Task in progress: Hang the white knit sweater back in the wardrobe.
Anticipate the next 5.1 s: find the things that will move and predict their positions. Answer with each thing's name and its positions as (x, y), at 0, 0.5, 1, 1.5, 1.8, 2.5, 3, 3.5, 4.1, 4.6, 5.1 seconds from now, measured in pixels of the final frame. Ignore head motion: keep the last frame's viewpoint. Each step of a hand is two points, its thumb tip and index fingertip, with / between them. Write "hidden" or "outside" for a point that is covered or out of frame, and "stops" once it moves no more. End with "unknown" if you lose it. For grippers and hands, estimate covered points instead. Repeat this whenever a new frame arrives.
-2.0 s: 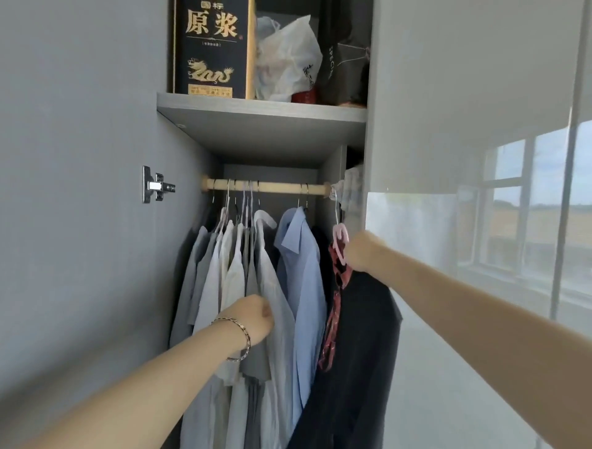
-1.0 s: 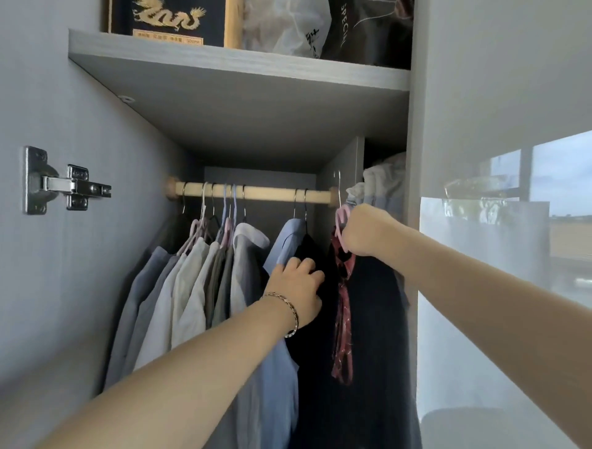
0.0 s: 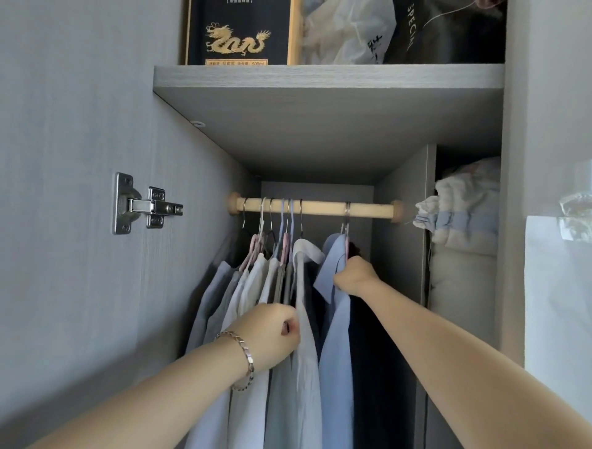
black top with red tie: (375, 370) (343, 402) (359, 441) stops
left hand: (296, 323)/(296, 336) (284, 382)/(289, 401) outside unknown
right hand: (339, 280)/(341, 279) (315, 285)/(337, 267) outside unknown

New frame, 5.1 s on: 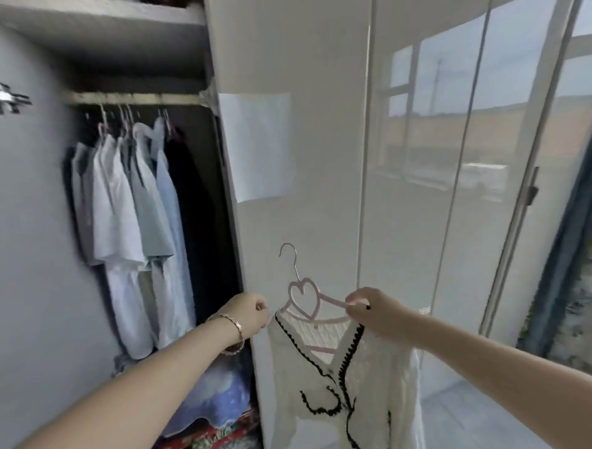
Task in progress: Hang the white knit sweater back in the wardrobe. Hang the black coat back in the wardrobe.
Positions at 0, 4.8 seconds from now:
left hand: (261, 312)/(264, 323) (363, 297)/(362, 304)
right hand: (345, 304)/(344, 304) (413, 338)/(412, 342)

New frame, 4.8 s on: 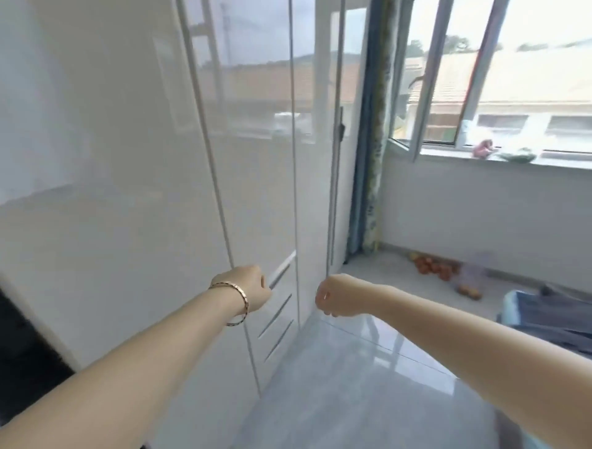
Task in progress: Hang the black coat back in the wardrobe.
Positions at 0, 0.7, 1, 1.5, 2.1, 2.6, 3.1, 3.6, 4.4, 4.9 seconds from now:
black fabric coat: (555, 319) (555, 319) (555, 319) (555, 319) outside outside outside outside (310, 318) (123, 379)
left hand: (257, 284)/(259, 292) (583, 282)/(579, 288) outside outside outside outside outside (483, 185)/(480, 190) (234, 344)/(246, 351) outside
right hand: (321, 301)/(321, 306) outside outside outside outside outside outside outside (381, 214)/(404, 227) (29, 245)/(62, 268)

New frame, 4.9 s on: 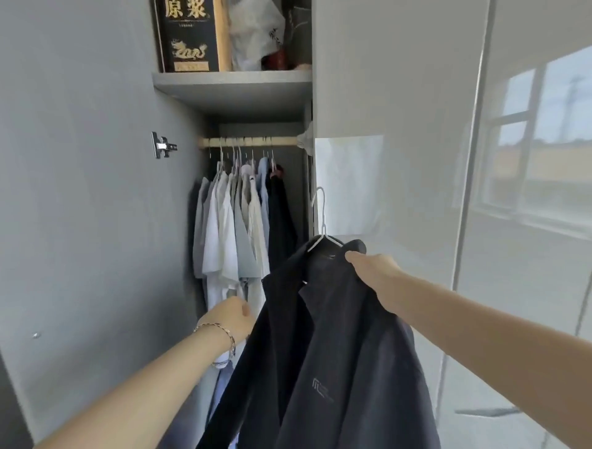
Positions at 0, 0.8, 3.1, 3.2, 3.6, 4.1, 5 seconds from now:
black fabric coat: (333, 366) (328, 245) hidden hidden hidden hidden hidden
left hand: (242, 313)/(246, 323) (247, 216)/(250, 221) unknown
right hand: (348, 260)/(352, 274) (298, 174)/(298, 171) unknown

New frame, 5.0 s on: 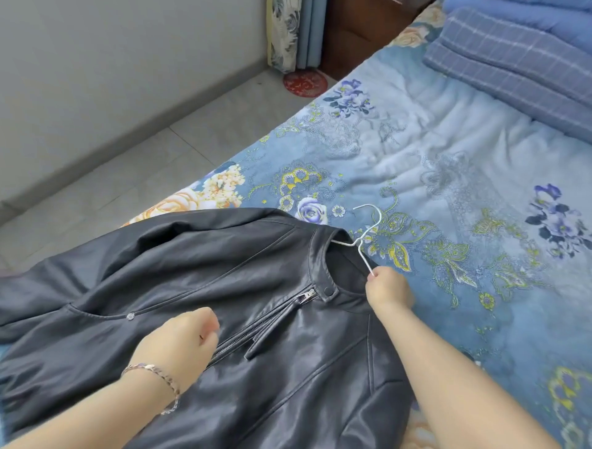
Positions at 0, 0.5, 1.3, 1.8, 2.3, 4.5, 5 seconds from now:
black leather jacket: (250, 329) (245, 340) hidden hidden hidden hidden hidden
left hand: (211, 316)/(220, 313) (188, 306)/(198, 309) unknown
right hand: (375, 277)/(371, 282) (362, 260)/(383, 279) unknown

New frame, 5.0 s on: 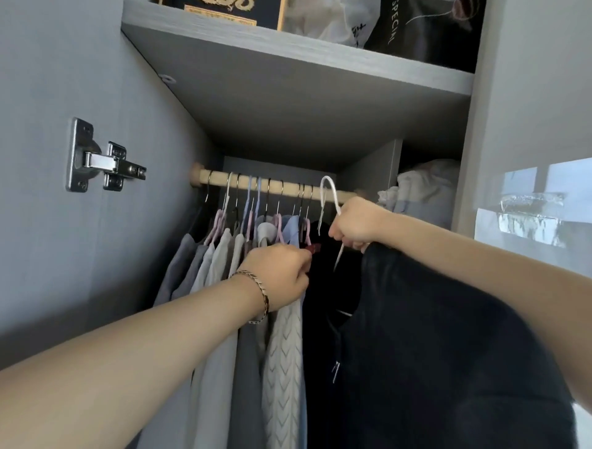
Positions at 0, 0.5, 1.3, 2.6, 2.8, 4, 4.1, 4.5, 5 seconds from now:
black top with red tie: (316, 343) (308, 349) (284, 297) (327, 318) (328, 325) (335, 313) (336, 311) (327, 320) (327, 320)
white knit sweater with black trim: (283, 366) (283, 366) (283, 366) (283, 366) (283, 366) (283, 366) (283, 366) (283, 366) (263, 316)
black fabric coat: (340, 292) (330, 339) (351, 326) stops
black leather jacket: (439, 356) (455, 346) (333, 289) (368, 263) stops
light blue collared shirt: (292, 236) (292, 236) (292, 236) (292, 236) (291, 289) (300, 290) (300, 290) (299, 297) (295, 312)
left hand: (304, 264)/(306, 261) (308, 320)/(320, 307) (238, 222)/(242, 227) (217, 245)/(228, 246) (206, 244)/(215, 247) (218, 242)/(230, 247) (218, 242)/(229, 247) (217, 241)/(226, 245) (201, 236)/(214, 239)
right hand: (335, 234)/(337, 241) (382, 246)/(384, 243) (335, 186)/(341, 181) (313, 225)/(329, 226) (293, 226)/(307, 221) (327, 225)/(325, 228) (329, 227)/(324, 227) (274, 232)/(268, 218) (260, 220)/(266, 223)

